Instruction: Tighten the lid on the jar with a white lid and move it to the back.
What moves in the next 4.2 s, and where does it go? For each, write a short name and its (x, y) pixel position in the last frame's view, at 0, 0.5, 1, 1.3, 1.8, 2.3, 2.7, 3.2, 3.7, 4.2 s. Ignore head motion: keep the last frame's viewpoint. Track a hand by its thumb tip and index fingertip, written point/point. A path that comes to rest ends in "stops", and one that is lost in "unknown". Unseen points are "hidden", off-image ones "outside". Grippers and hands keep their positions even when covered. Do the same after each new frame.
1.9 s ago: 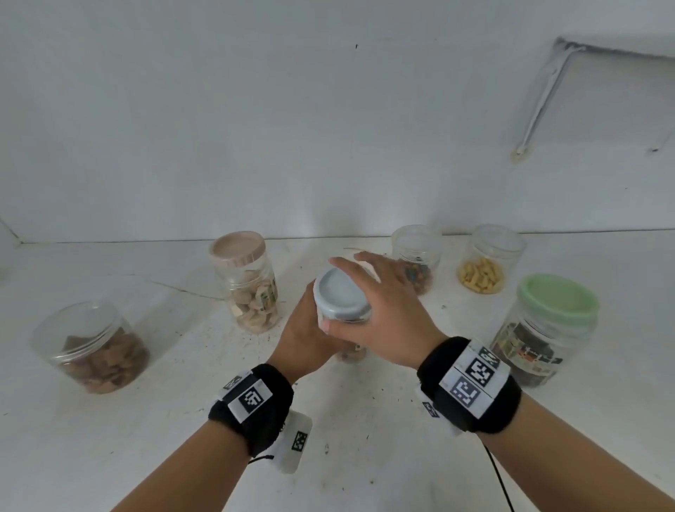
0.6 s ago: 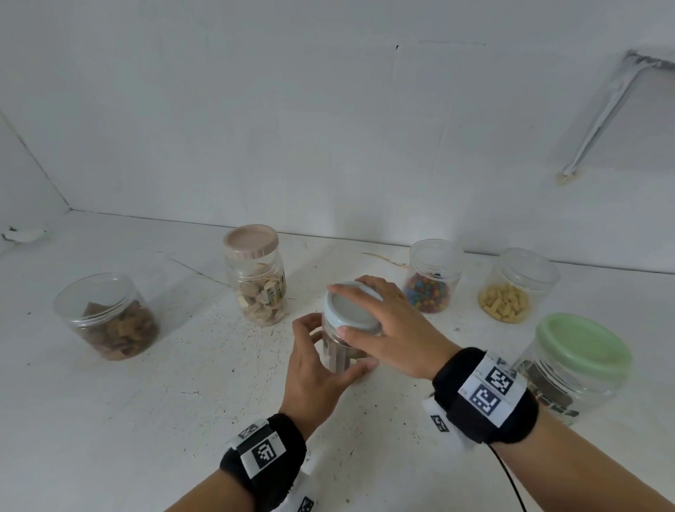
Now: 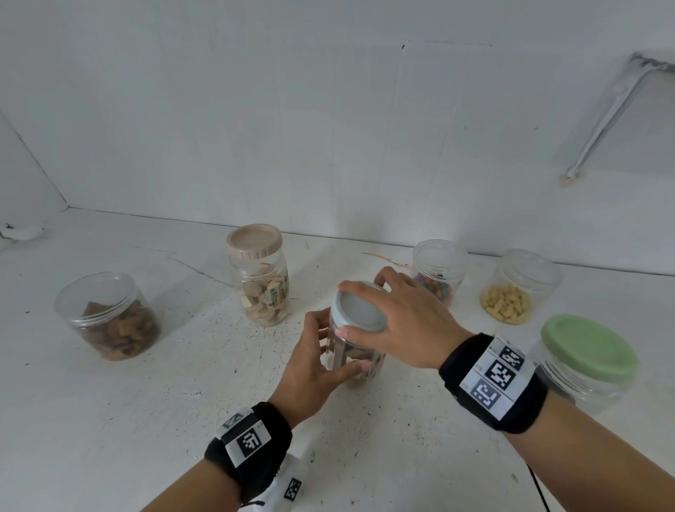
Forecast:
right hand: (340, 330)/(339, 283) (367, 340)/(344, 293) (341, 320)/(342, 279) (355, 330)/(339, 290) (354, 339)/(343, 283) (356, 349)/(327, 294) (330, 341)/(350, 292) (354, 350)/(327, 295) (340, 324)/(358, 279) (340, 355)/(327, 299)

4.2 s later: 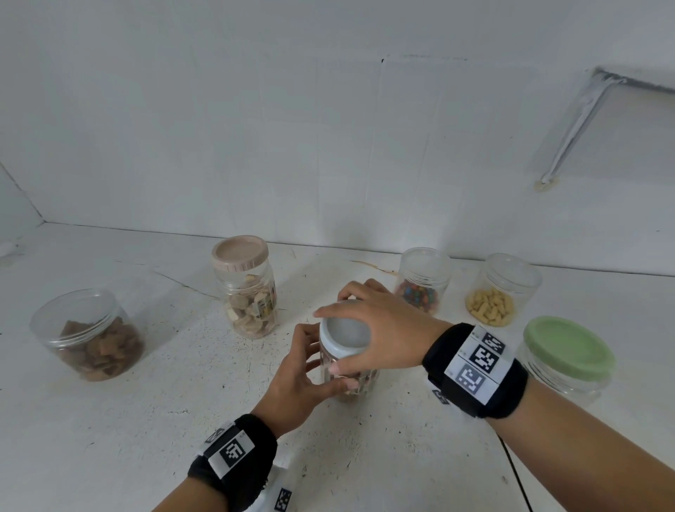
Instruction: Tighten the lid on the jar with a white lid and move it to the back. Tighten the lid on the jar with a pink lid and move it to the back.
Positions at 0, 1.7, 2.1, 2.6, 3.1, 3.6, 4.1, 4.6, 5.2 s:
jar with white lid: (348, 349) hidden hidden hidden (344, 232) stops
jar with pink lid: (247, 286) (247, 286) (247, 286) (247, 286) (247, 286) (245, 276) (274, 312) (293, 352) (293, 353)

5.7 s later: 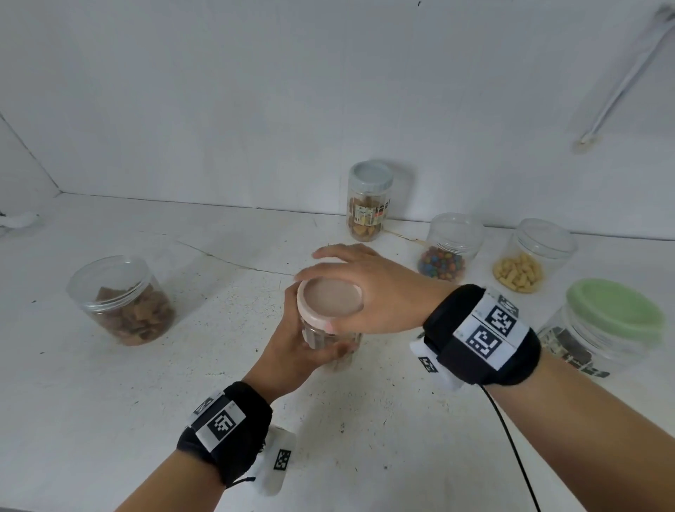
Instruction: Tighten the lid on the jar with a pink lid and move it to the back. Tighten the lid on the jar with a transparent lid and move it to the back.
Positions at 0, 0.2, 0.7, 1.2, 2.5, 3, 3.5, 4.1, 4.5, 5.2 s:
jar with pink lid: (331, 320) (330, 319) (332, 319) (333, 342) hidden hidden hidden (319, 193) stops
clear-lidded jar of brown snacks: (122, 301) (122, 301) (122, 301) (122, 301) (122, 301) (122, 301) (122, 301) (122, 301) (156, 296) (314, 334)
left hand: (346, 346)/(321, 285) (345, 346)/(322, 286) (346, 347)/(321, 282) (350, 374)/(344, 302) unknown
right hand: (321, 326)/(299, 281) (306, 325)/(301, 280) (318, 324)/(297, 292) (318, 356)/(298, 323) unknown

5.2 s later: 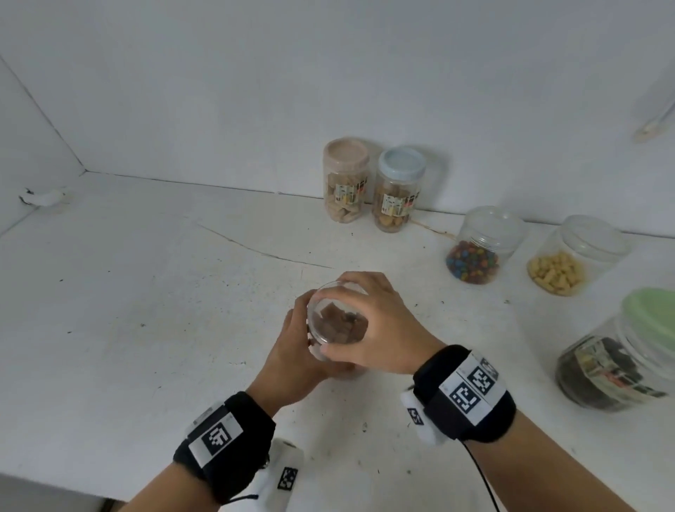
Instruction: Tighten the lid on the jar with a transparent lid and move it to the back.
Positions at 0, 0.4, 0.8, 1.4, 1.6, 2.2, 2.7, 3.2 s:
clear-lidded jar of brown snacks: (339, 329) (345, 333) (354, 338) (380, 359) (383, 358) (394, 360) (396, 360) (392, 354)
left hand: (359, 367)/(331, 295) (364, 371)/(343, 307) (374, 378)/(348, 315) (400, 401)/(377, 323) (409, 404)/(385, 327) (414, 402)/(380, 335) (418, 403)/(380, 344) (404, 403)/(379, 340)
right hand: (319, 348)/(315, 296) (322, 343)/(324, 292) (340, 358)/(319, 309) (388, 392)/(344, 342) (363, 379)/(358, 318) (372, 361)/(386, 303) (384, 367)/(391, 313) (382, 387)/(392, 326)

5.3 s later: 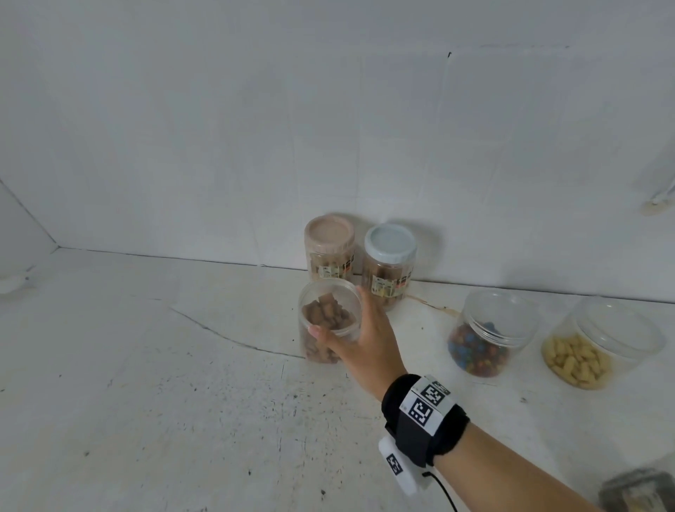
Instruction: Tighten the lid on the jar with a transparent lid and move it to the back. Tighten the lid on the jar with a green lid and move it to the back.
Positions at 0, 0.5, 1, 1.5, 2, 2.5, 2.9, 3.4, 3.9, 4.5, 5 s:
jar with green lid: (641, 491) (641, 491) (641, 491) (641, 491) outside outside (424, 486) (382, 454) (383, 444) (386, 445) (385, 450)

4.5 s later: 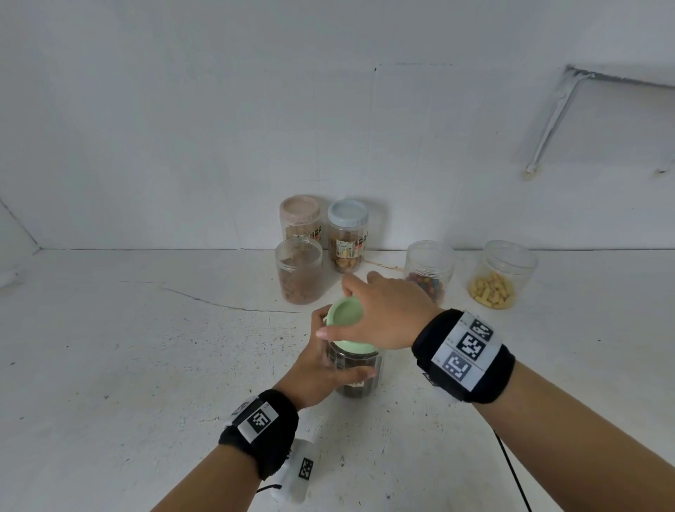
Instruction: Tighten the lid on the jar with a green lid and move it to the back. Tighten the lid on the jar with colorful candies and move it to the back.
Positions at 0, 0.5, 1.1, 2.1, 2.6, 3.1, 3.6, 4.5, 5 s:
jar with green lid: (353, 347) (353, 349) (354, 347) (356, 347) (378, 338) hidden hidden (390, 241) (390, 241)
left hand: (367, 375)/(347, 314) (367, 373)/(347, 313) (366, 373)/(342, 323) (364, 378)/(340, 326) (363, 389)/(347, 340) unknown
right hand: (321, 335)/(345, 294) (337, 350)/(319, 314) (336, 352)/(326, 309) (329, 355)/(340, 301) (372, 315)/(386, 296) unknown

